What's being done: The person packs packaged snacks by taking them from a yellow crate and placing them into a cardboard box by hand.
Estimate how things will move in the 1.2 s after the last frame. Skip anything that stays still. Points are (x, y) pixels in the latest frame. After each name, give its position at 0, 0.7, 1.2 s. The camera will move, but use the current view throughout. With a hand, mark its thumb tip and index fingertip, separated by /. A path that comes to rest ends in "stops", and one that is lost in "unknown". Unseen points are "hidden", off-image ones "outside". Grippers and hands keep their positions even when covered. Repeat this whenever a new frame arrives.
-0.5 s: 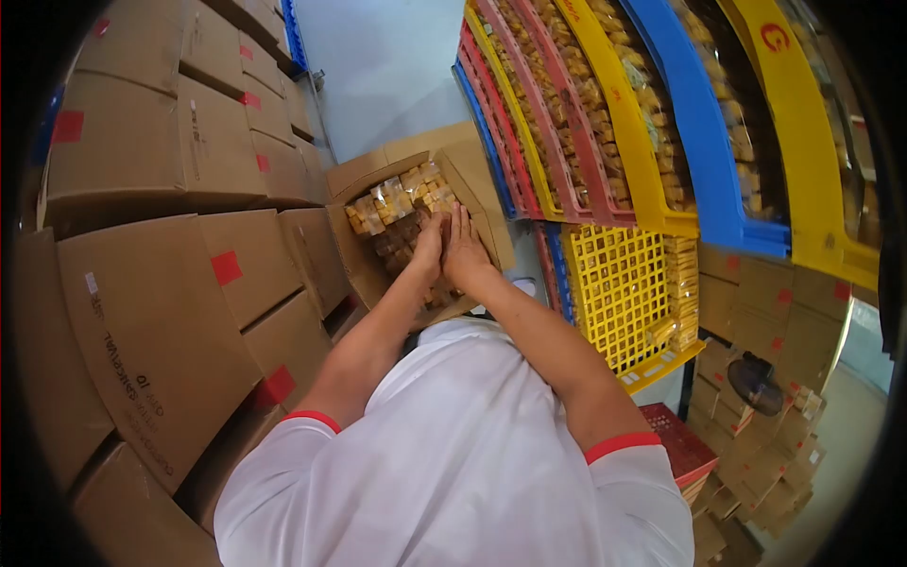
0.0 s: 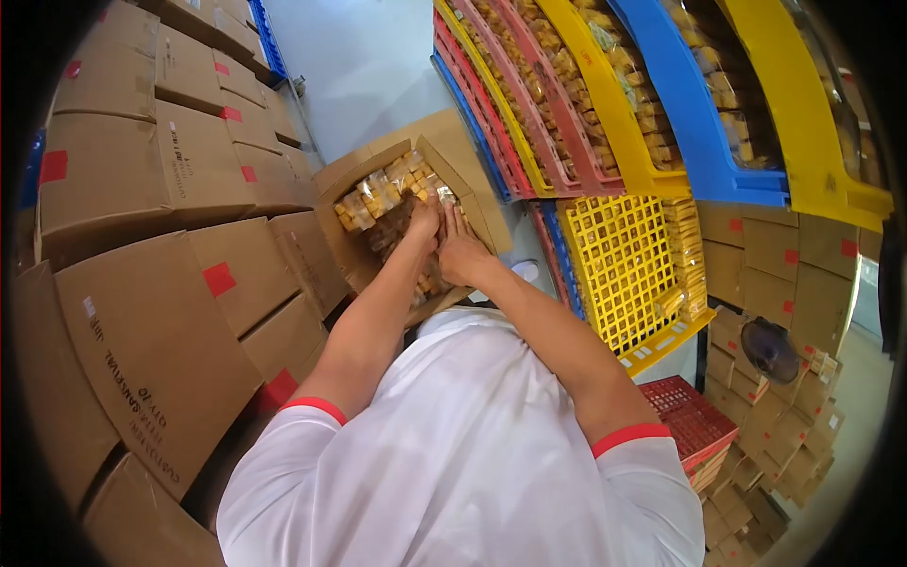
bunch of clear-wrapped yellow snack packs: (439, 203) (446, 260) (483, 273)
left hand: (434, 189)/(425, 195) (448, 241)/(444, 263) (494, 229)/(486, 233)
right hand: (448, 257)/(445, 213) (520, 253)/(522, 226) (564, 358)/(563, 359)

